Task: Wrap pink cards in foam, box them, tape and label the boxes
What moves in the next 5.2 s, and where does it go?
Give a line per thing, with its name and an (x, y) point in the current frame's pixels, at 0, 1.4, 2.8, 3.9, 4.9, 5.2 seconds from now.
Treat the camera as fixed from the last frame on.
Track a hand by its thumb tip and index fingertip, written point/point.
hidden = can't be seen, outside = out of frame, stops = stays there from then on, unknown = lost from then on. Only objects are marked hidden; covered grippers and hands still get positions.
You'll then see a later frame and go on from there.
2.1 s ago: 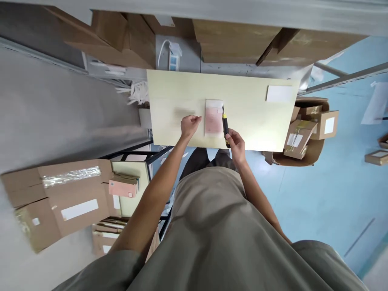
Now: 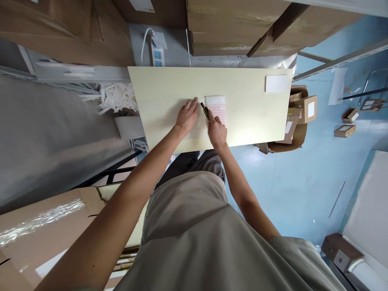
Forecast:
pink card wrapped in white foam: (217, 112) (217, 112) (216, 115) (265, 106) (251, 119) (246, 116)
yellow and black utility knife: (207, 113) (243, 123) outside stops
left hand: (197, 112)/(202, 100) (204, 121)/(208, 119) (212, 124)/(210, 118) (259, 113)/(242, 122) (236, 125)/(222, 116) (232, 122)/(214, 110)
right hand: (211, 122)/(209, 109) (244, 137)/(248, 123) (223, 121)/(223, 120) (282, 116)/(259, 109) (280, 113)/(256, 124) (272, 111)/(258, 127)

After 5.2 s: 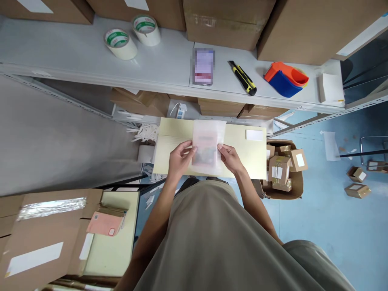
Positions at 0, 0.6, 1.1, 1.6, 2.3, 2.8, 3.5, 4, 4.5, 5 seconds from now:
pink card wrapped in white foam: (207, 146) (188, 147) (174, 143) (170, 134) stops
cardboard box with white labels: hidden hidden hidden hidden outside outside outside outside outside (192, 225)
left hand: (197, 148)/(193, 142) (181, 151)/(181, 145) (168, 147)/(169, 142) (164, 141)/(167, 134) (132, 222)/(133, 239) outside outside outside outside (150, 246)/(147, 238)
right hand: (218, 144)/(219, 155) (201, 148)/(204, 141) (182, 148)/(182, 146) (173, 141)/(176, 138) (157, 198)/(161, 192) (119, 287)/(129, 267) outside outside outside/(151, 283) (231, 232)/(233, 217)

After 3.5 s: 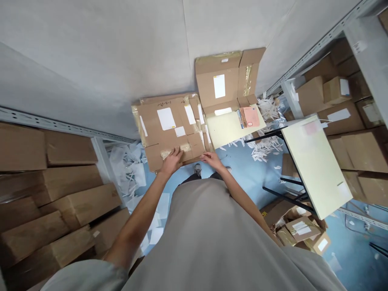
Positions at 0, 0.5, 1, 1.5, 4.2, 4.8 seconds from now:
cardboard box with white labels: (172, 133) (184, 130) (257, 150) (319, 174) (379, 167) outside
left hand: (181, 163)/(184, 152) (195, 151)/(187, 132) (234, 130)/(229, 123) (306, 152)/(300, 147) (364, 147)/(350, 148) (370, 150)/(351, 149)
right hand: (198, 154)/(201, 157) (200, 142)/(200, 144) (293, 170)/(286, 165) (337, 202)/(332, 199) outside/(379, 180) outside/(385, 179)

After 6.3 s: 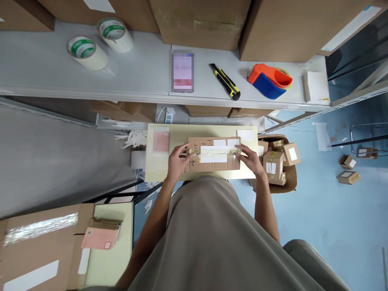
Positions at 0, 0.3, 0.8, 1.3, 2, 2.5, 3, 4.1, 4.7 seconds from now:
orange and blue tape dispenser: (269, 82) (269, 82) (269, 82) (269, 82) (266, 79) (231, 139) (205, 154) (206, 161) (187, 160)
left hand: (194, 152)/(189, 144) (195, 150)/(190, 143) (195, 149)/(188, 144) (197, 149)/(190, 145) (250, 120)/(251, 122) (221, 155)/(221, 152) (182, 151)/(190, 150) (164, 151)/(171, 155) (186, 152)/(187, 155)
right hand: (236, 154)/(234, 147) (235, 153)/(231, 145) (231, 155)/(237, 142) (235, 155)/(234, 143) (259, 85)/(264, 79) (231, 152)/(230, 141) (202, 165)/(209, 154) (190, 168)/(217, 168) (171, 166)/(200, 164)

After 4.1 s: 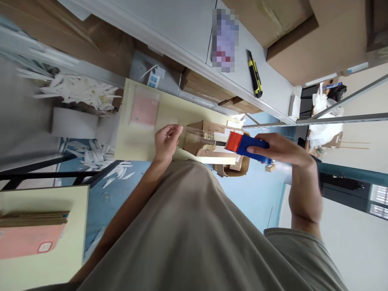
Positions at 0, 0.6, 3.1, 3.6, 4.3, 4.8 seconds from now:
cardboard box with white labels: (207, 141) (208, 139) (217, 143) (211, 142) (211, 141) (237, 144)
orange and blue tape dispenser: (247, 146) (234, 143) (236, 146) (238, 145) (240, 143) (274, 115)
left hand: (187, 127)/(184, 132) (194, 132)/(192, 136) (200, 138)/(197, 137) (196, 138)/(194, 142) (198, 136)/(193, 136) (270, 129)/(277, 118)
right hand: (242, 150)/(253, 153) (229, 146)/(245, 148) (238, 146)/(243, 147) unknown

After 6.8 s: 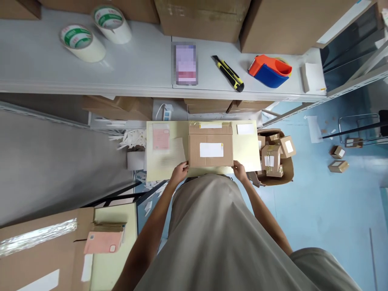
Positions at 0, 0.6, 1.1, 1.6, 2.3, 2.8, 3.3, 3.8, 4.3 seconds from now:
pink card wrapped in white foam: (161, 137) (161, 137) (161, 137) (161, 137) (162, 138) (155, 137) (183, 135) (223, 133) (232, 130)
cardboard box with white labels: (211, 145) (213, 143) (214, 134) (217, 137) stops
left hand: (188, 165)/(190, 162) (193, 144)/(188, 135) (199, 156)/(191, 144) (180, 157)/(180, 151) (152, 148)/(155, 145) (149, 146)/(151, 145) (156, 139)/(161, 140) (200, 136)/(199, 136) (212, 135)/(210, 136)
right hand: (231, 161)/(229, 163) (234, 145)/(235, 139) (238, 147)/(236, 145) (250, 135)/(250, 136) (164, 141)/(165, 140) (158, 141)/(158, 139) (184, 146)/(188, 142) (229, 145)/(228, 138) (241, 141)/(239, 135)

